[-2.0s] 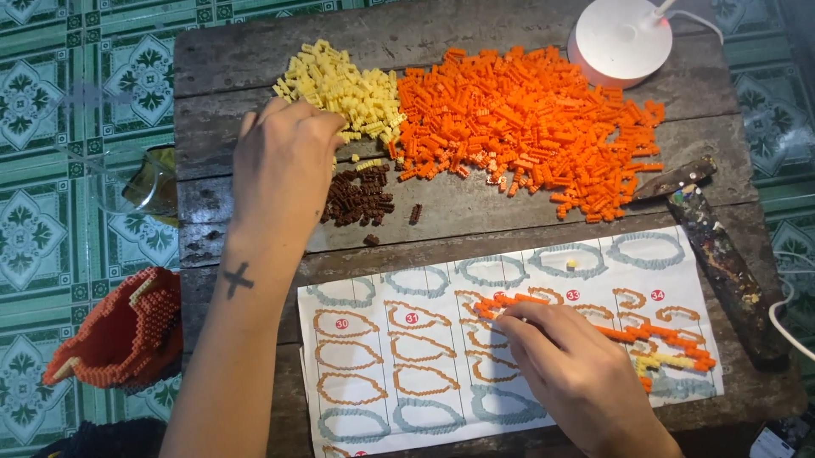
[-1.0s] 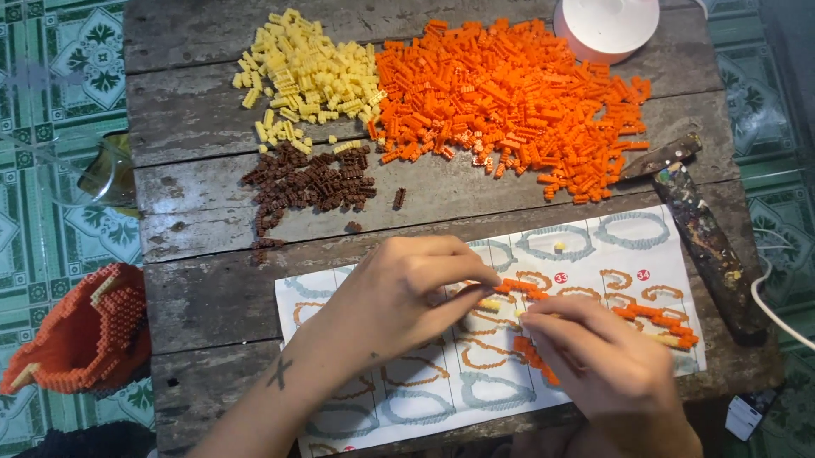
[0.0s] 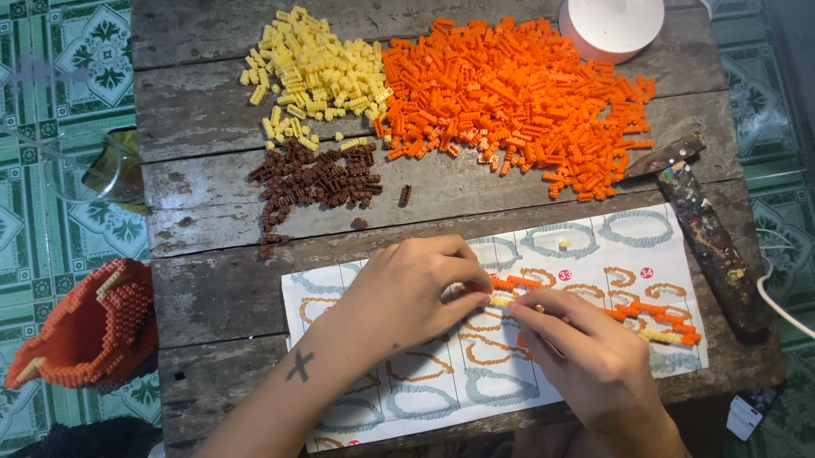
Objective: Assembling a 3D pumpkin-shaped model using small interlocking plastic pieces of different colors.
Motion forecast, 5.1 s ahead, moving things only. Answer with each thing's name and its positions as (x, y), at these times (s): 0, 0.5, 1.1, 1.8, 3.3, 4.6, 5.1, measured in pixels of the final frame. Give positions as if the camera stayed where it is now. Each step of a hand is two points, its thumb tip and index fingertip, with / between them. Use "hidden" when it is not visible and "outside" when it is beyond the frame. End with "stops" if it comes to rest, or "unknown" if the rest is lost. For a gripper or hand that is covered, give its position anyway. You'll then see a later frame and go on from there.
orange and yellow brick ring layer: (588, 321) (584, 315) (581, 315) (582, 318) (591, 316) (563, 326) (564, 324)
left hand: (481, 300)/(476, 295) (327, 137)/(343, 118) (326, 114)/(336, 98) (513, 295)/(514, 288) (507, 306)/(505, 298) (364, 165)/(365, 154) (314, 139)/(327, 122)
right hand: (526, 331)/(516, 311) (520, 336)/(508, 311) (518, 336)/(511, 311) (549, 332)/(549, 318) (540, 357)/(534, 326) (567, 330)/(562, 303) (563, 334)/(559, 302)

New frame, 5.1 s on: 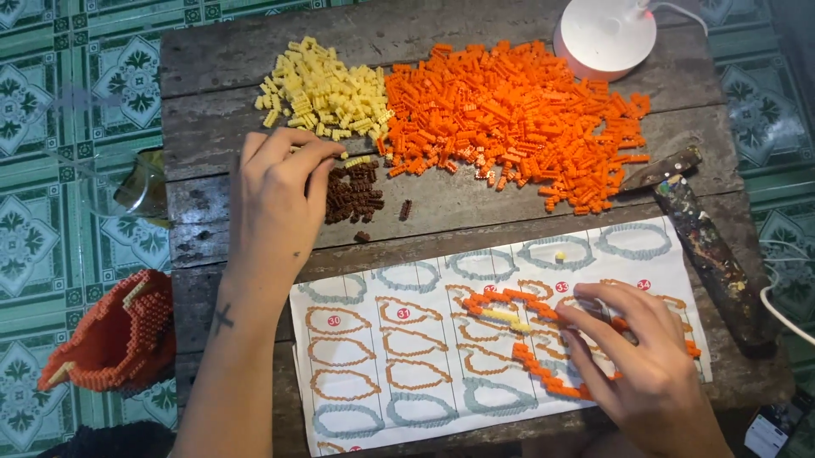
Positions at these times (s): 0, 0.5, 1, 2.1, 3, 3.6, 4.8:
left hand: (327, 162)/(339, 148) (288, 152)/(299, 132) (256, 150)/(270, 108) (316, 151)/(312, 122) (321, 146)/(318, 136) (326, 136)/(324, 141) (517, 331)/(522, 306)
right hand: (570, 348)/(565, 315) (569, 344)/(563, 314) (569, 344)/(563, 314) (573, 346)/(567, 318) (575, 344)/(569, 318) (573, 350)/(571, 320) (606, 389)/(608, 361)

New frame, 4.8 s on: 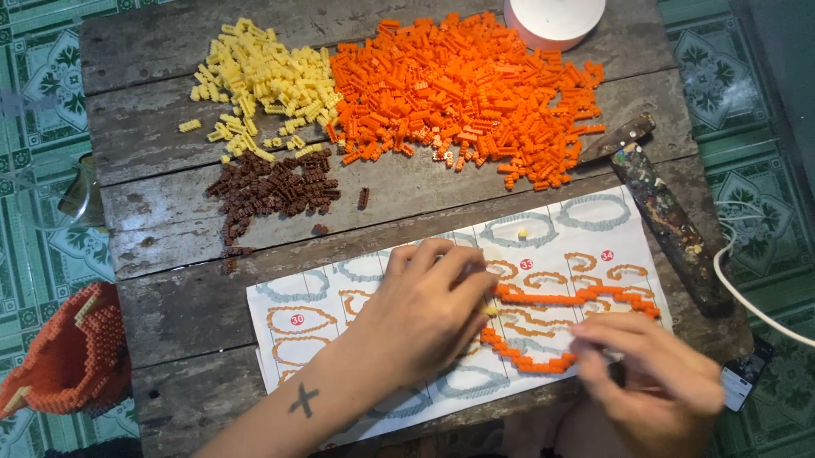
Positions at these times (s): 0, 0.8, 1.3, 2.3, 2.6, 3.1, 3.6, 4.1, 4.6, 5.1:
orange and yellow brick ring layer: (550, 321) (541, 272) (546, 246) (558, 256) (557, 233) (561, 243) stops
left hand: (487, 308)/(491, 283) (463, 330)/(465, 292) (474, 326)/(468, 289) (479, 335)/(474, 304) (475, 312)/(465, 278) (473, 315)/(464, 274) (474, 314)/(469, 279) stops
right hand: (577, 357)/(578, 330) (513, 342)/(516, 318) (504, 336)/(510, 326) (503, 337)/(507, 318) (602, 341)/(669, 325) (511, 323)/(522, 294) (513, 328)/(517, 309) stops

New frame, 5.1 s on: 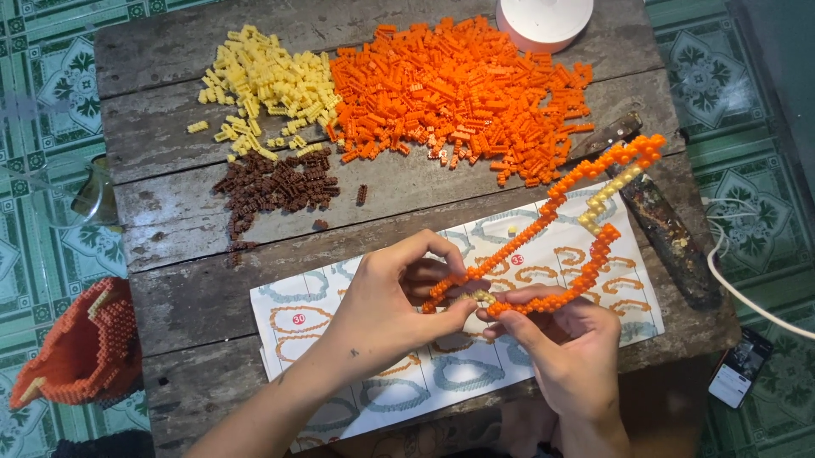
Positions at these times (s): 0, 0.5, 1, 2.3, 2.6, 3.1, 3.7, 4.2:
orange and yellow brick ring layer: (550, 240) (556, 243) (561, 247) (520, 290) (488, 284) (475, 289) (478, 285) (479, 300)
left hand: (465, 311)/(461, 278) (466, 315)/(462, 283) (474, 310)/(457, 285) (437, 311)/(445, 278) (374, 278)/(376, 218) (491, 383)/(443, 306) (529, 364)/(464, 271) (84, 429)/(63, 374)
right hand: (509, 321)/(513, 308) (503, 323)/(505, 298) (500, 320)/(509, 295) (601, 303)/(628, 215) (601, 309)/(619, 244) (580, 310)/(568, 274) (578, 282)/(557, 244) (550, 217)/(537, 189)

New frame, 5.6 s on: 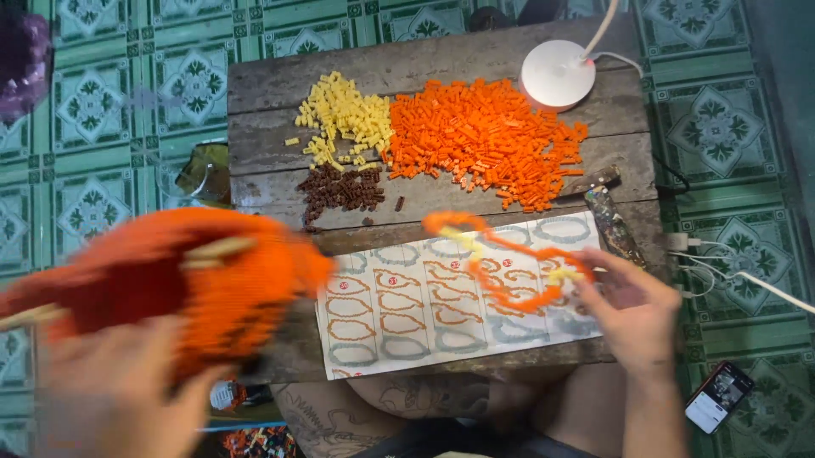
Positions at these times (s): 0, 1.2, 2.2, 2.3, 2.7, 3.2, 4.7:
orange and yellow brick ring layer: (512, 265) (453, 289) (458, 284) (457, 281) (459, 288) (459, 292) (464, 295)
hollow orange brick pumpkin model: (172, 293) (458, 294) (458, 292) (456, 289) (460, 293) (457, 298) (463, 301)
left hand: (204, 367)/(173, 313) (355, 274)/(346, 232) (338, 255)/(343, 235) (342, 254)/(347, 232) (339, 265)/(389, 240) (344, 274)/(382, 247) (353, 274)/(394, 252)
right hand: (576, 290)/(587, 253) (558, 294)/(568, 270) (572, 285)/(576, 271) (572, 282)/(580, 270) (564, 293)/(573, 278) (567, 282)/(574, 271) (567, 285)/(577, 270)

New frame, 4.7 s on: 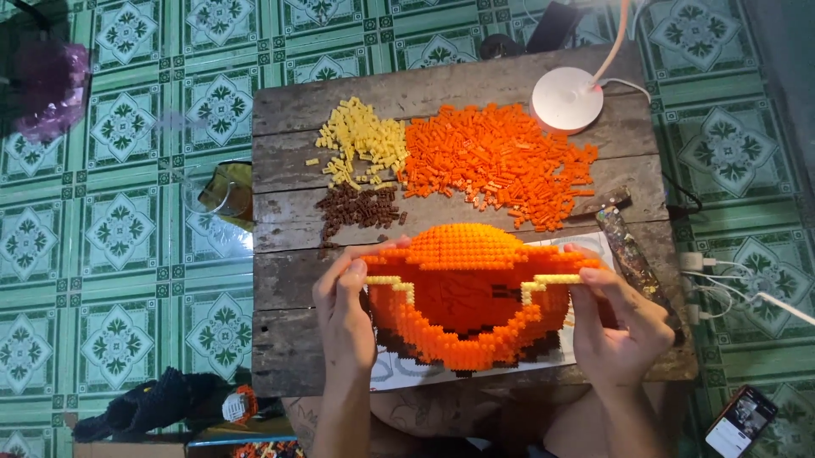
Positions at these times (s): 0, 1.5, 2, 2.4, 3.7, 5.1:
left hand: (359, 269)/(399, 249) (360, 267)/(400, 249) (378, 261)/(398, 253) (396, 251)/(403, 253) (420, 272)/(429, 267) (504, 272)/(507, 248)

